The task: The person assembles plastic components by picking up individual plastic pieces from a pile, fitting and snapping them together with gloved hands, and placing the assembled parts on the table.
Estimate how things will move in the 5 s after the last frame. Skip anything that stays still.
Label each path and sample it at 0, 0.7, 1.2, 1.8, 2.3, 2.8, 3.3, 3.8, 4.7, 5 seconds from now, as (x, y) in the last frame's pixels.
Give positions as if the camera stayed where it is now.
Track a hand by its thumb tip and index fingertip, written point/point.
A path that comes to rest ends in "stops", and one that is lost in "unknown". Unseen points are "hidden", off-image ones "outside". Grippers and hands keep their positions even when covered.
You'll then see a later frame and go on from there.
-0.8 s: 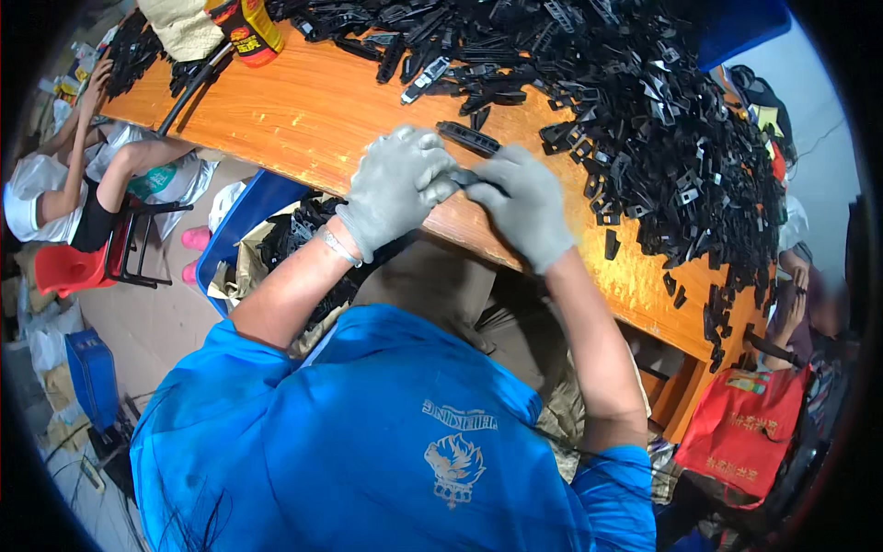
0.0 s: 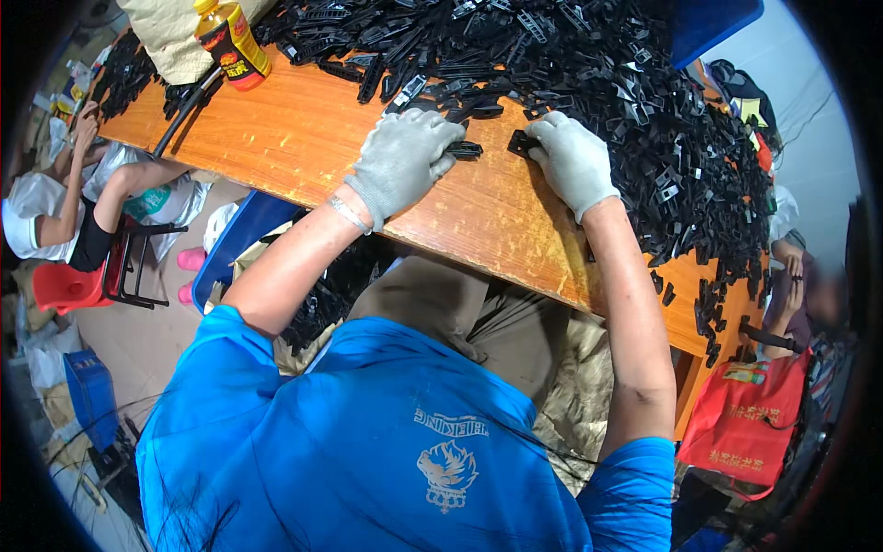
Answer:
long black plastic piece: (461, 149) (445, 161) (436, 175) (400, 192) hidden hidden hidden hidden hidden hidden
small black plastic clip: (523, 142) (518, 144) (461, 170) hidden hidden hidden hidden hidden hidden hidden
long black plastic piece: hidden hidden hidden hidden (472, 110) (452, 137) (431, 168) (422, 158) (392, 200) (392, 200)
left hand: (448, 161)/(455, 137) (432, 158)/(432, 150) (428, 184)/(424, 167) (381, 198)/(386, 181) (458, 123)/(456, 110) (445, 149)/(438, 142) (408, 169)/(407, 152) (409, 169)/(407, 156) (402, 136)/(400, 123) (421, 152)/(427, 136)
right hand: (537, 149)/(529, 135) (530, 151)/(533, 131) (463, 181)/(461, 165) (435, 198)/(436, 181) (476, 144)/(476, 141) (469, 176)/(471, 163) (475, 183)/(483, 175) (430, 170)/(433, 164) (491, 123)/(495, 109) (438, 164)/(447, 142)

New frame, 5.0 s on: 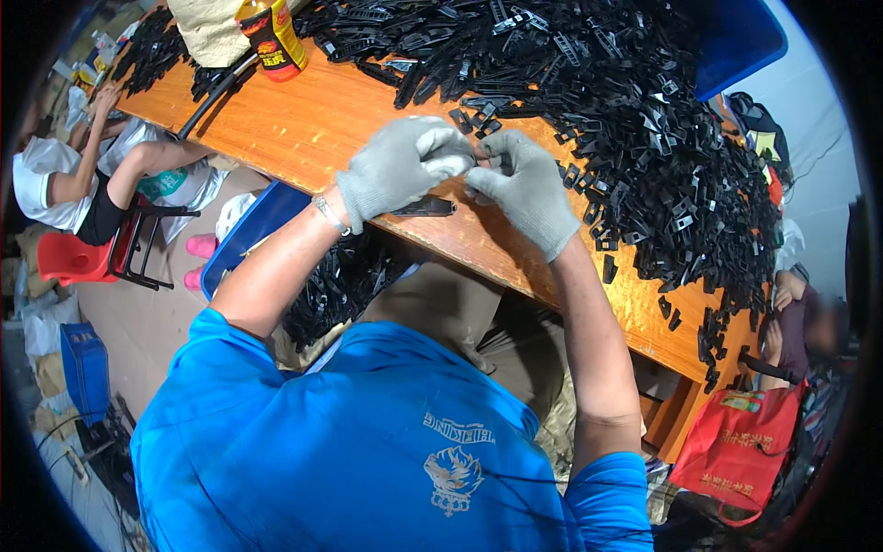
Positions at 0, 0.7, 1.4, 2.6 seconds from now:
long black plastic piece: (466, 156) (453, 158) (438, 189) (438, 189)
small black plastic clip: (494, 163) (474, 157) hidden hidden
small black plastic clip: hidden hidden (459, 117) (479, 169)
left hand: (455, 164)/(461, 149) (437, 166)/(435, 151) (434, 119)/(442, 98) (438, 143)/(445, 129)
right hand: (470, 178)/(480, 157) (478, 166)/(480, 153) (446, 131)/(461, 123) (491, 172)/(489, 169)

